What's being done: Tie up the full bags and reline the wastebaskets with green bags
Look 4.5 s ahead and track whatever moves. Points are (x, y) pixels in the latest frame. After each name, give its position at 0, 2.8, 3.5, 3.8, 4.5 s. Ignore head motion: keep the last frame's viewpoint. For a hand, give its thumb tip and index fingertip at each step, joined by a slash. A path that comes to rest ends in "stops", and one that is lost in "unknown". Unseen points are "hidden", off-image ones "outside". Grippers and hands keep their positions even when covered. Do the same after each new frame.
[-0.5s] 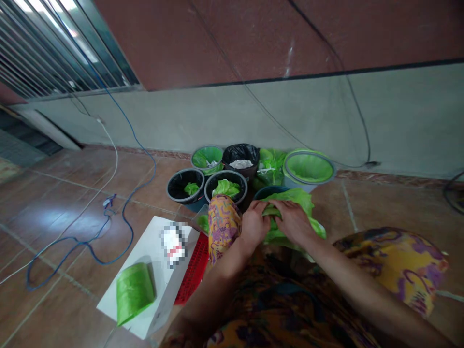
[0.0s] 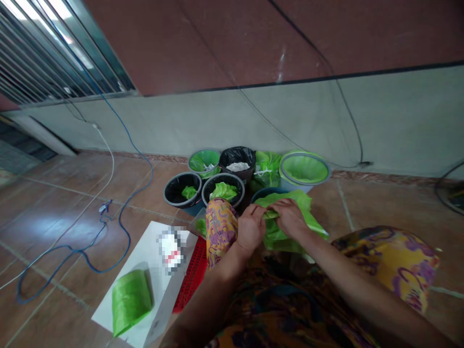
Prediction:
green plastic bag: (289, 218) (270, 215) (276, 209) (275, 207) (277, 211)
left hand: (258, 217)/(267, 213) (255, 203)/(255, 202) (252, 202)/(254, 202) (253, 201)/(255, 200) (257, 201)/(260, 202)
right hand: (277, 216)/(266, 212) (277, 216)/(274, 217) (285, 193)/(284, 198) unknown

